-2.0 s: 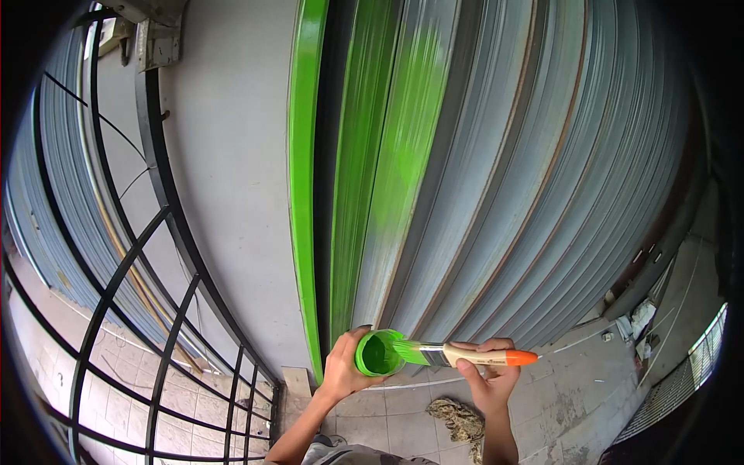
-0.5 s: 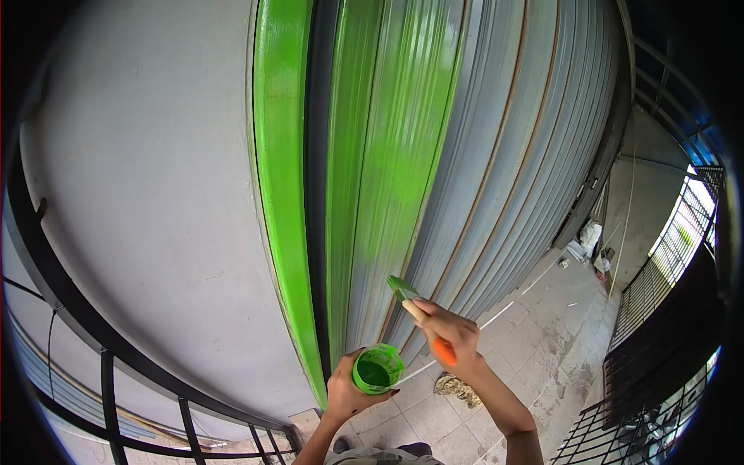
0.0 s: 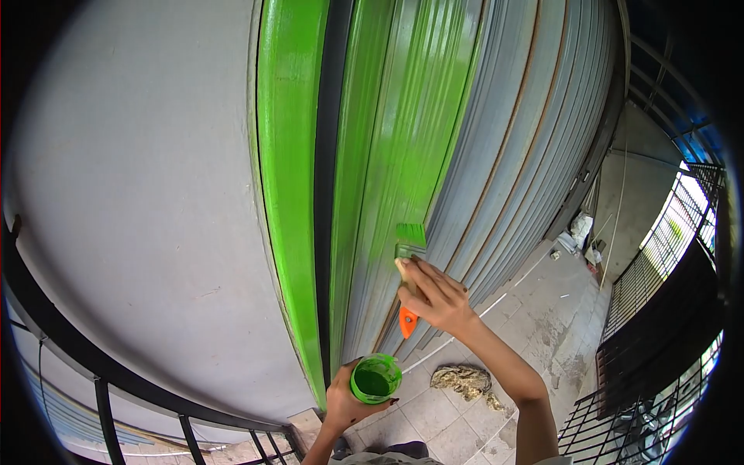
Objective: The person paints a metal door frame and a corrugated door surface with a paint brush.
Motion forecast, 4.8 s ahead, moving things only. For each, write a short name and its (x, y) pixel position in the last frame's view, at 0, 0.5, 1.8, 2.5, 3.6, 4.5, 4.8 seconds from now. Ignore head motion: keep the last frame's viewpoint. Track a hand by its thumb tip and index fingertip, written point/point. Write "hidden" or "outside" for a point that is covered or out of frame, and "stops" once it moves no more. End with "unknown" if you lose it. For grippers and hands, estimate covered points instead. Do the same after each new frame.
green paint container: (375, 379) (374, 379) (373, 380) (377, 377) (355, 379) stops
paint brush with orange-tipped wooden handle: (408, 277) (411, 276) (400, 418) (423, 367) (386, 315) (397, 300) (409, 215)
left hand: (391, 400)/(362, 362) (387, 401)/(359, 361) (374, 391)/(376, 372) (386, 392)/(361, 358) (376, 399)/(338, 363) stops
right hand: (404, 284)/(404, 290) (414, 288)/(410, 284) (410, 425)/(397, 415) (424, 366)/(433, 354) (384, 325)/(384, 326) (397, 299)/(397, 298) (405, 222)/(404, 224)

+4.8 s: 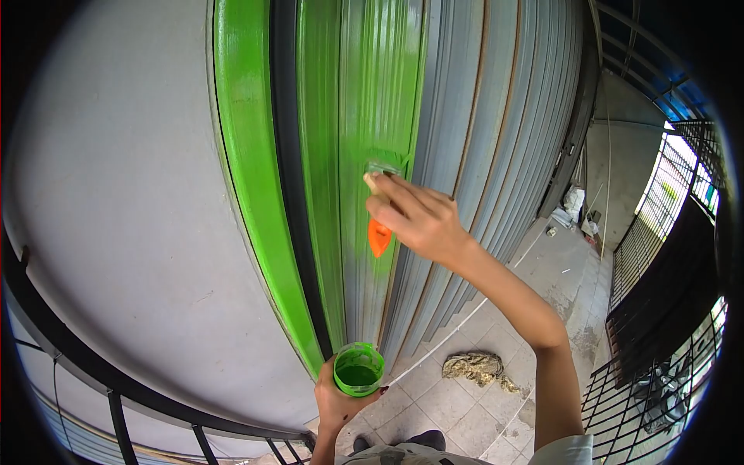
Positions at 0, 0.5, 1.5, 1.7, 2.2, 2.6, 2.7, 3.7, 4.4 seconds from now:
green paint container: (358, 370) (361, 373) (370, 379) (371, 382) (381, 387) (386, 394) (387, 392) (383, 391) (369, 387)
paint brush with orange-tipped wooden handle: (380, 203) (368, 252) (350, 203) (354, 286) (357, 244) (364, 315) (371, 277) (382, 307) (386, 329)
left hand: (382, 390)/(342, 357) (382, 394)/(345, 358) (390, 401)/(354, 363) (390, 405)/(354, 366) (399, 410)/(366, 369) (403, 416)/(371, 374) (403, 417)/(371, 374) (400, 414)/(365, 372) (391, 410)/(352, 371)
right hand: (377, 210)/(376, 212) (369, 253)/(363, 253) (348, 210)/(347, 212) (353, 293)/(351, 294) (356, 251)/(354, 253) (366, 314)/(361, 316) (371, 288)/(367, 291) (382, 317)/(380, 319) (390, 334)/(385, 334)

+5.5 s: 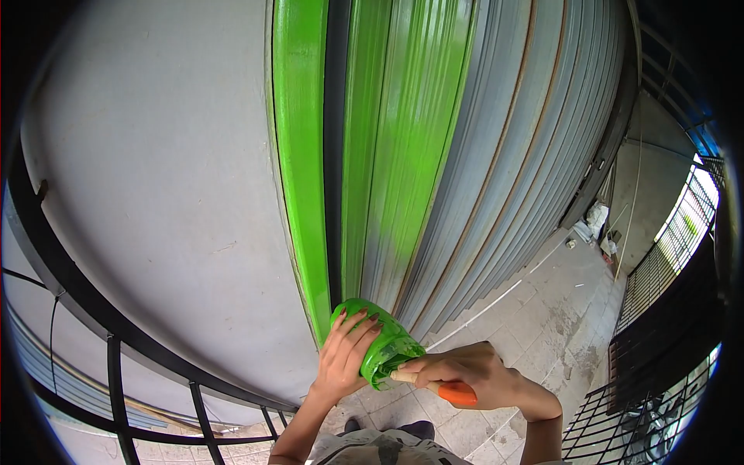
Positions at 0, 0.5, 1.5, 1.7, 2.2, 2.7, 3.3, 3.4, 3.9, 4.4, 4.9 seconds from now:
green paint container: (378, 342) (381, 346) (348, 354) (344, 353) stops
paint brush with orange-tipped wooden handle: (415, 379) (408, 379) (374, 282) (376, 242) (369, 282) (369, 281) (371, 239) (369, 265) (392, 247) (386, 286) (391, 215)
left hand: (383, 357)/(376, 328) (385, 358)/(380, 329) (369, 370)/(329, 337) (366, 370)/(325, 338) (367, 373)/(326, 340) (365, 373)/(321, 339) (363, 372)/(323, 338) (363, 373)/(321, 339) (363, 376)/(321, 340) (363, 376)/(321, 339) (368, 376)/(327, 338)
right hand: (422, 385)/(409, 373) (419, 381)/(409, 369) (374, 291)/(370, 289) (374, 252)/(371, 250) (370, 284)/(365, 282) (367, 291)/(364, 290) (368, 252)/(365, 249) (366, 278)/(364, 274) (389, 259)/(385, 259) (388, 289)/(383, 288) (389, 221)/(387, 222)

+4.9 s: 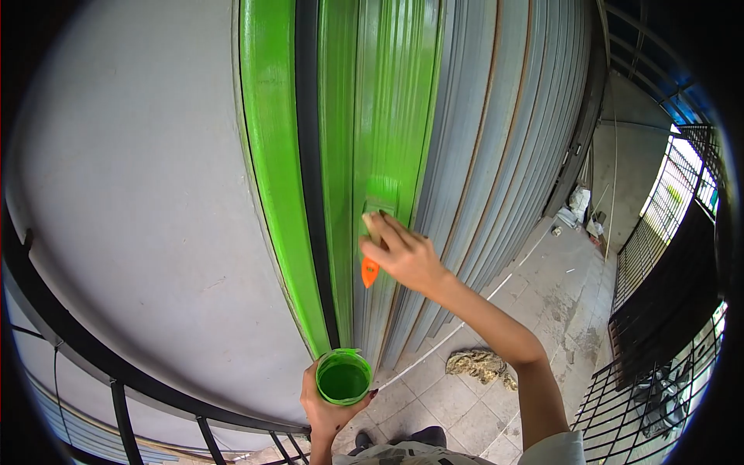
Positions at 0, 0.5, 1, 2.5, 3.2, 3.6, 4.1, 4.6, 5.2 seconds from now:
green paint container: (344, 377) (337, 379) (339, 378) (354, 370) (365, 378) (367, 388) (368, 400) (368, 402) (364, 397)
paint brush with orange-tipped wooden handle: (375, 231) (371, 302) (384, 250) (385, 258) (378, 226) (368, 312) (369, 303) (381, 298) (380, 289)
left hand: (372, 391)/(326, 359) (367, 391)/(322, 361) (369, 392)/(324, 361) (387, 379)/(341, 355) (400, 382)/(348, 364) (402, 389)/(352, 375) (404, 399)/(349, 385) (406, 402)/(348, 388) (401, 396)/(344, 384)
right hand: (374, 237)/(372, 239) (375, 306)/(373, 298) (376, 250)/(385, 248) (379, 260)/(386, 259) (374, 233)/(383, 236) (367, 319)/(370, 320) (367, 311)/(371, 311) (375, 305)/(380, 305) (379, 295)/(385, 295)

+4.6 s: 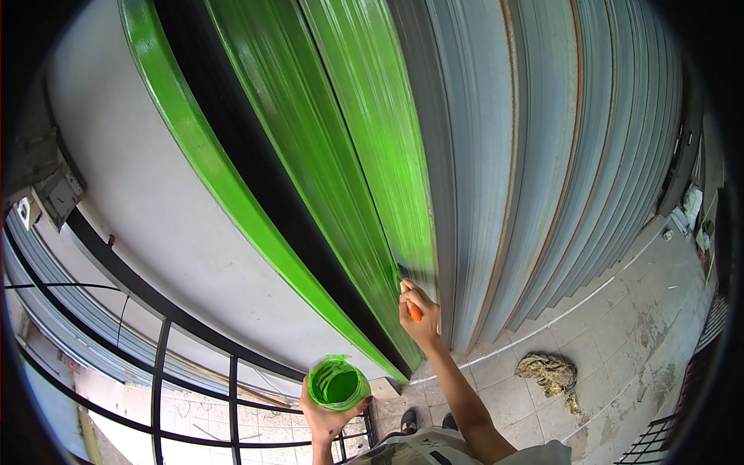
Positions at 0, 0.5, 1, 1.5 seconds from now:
paint brush with orange-tipped wooden handle: (407, 292) (404, 282) (398, 280) (397, 278)

